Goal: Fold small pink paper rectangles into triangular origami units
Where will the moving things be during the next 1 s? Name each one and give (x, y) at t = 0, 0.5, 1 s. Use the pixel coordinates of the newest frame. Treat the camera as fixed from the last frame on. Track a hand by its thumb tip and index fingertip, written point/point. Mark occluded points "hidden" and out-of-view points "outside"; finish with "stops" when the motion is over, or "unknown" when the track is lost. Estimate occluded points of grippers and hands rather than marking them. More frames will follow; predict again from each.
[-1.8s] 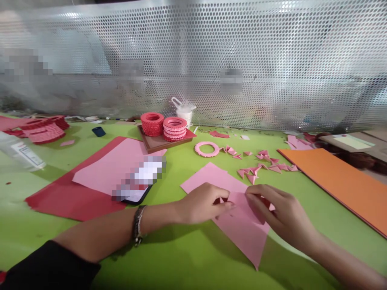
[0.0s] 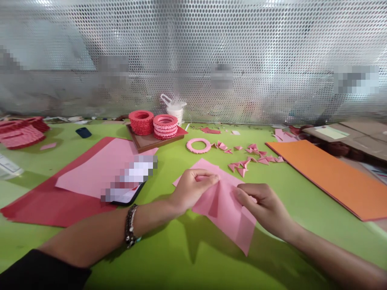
small pink paper rectangle: (230, 198) (230, 188) (232, 178)
small pink paper rectangle: (209, 197) (207, 181) (205, 174)
left hand: (220, 176)/(220, 183) (215, 170)/(205, 183) (210, 162)/(197, 178)
right hand: (234, 190)/(256, 210) (237, 178)/(247, 200) (239, 177)/(245, 197)

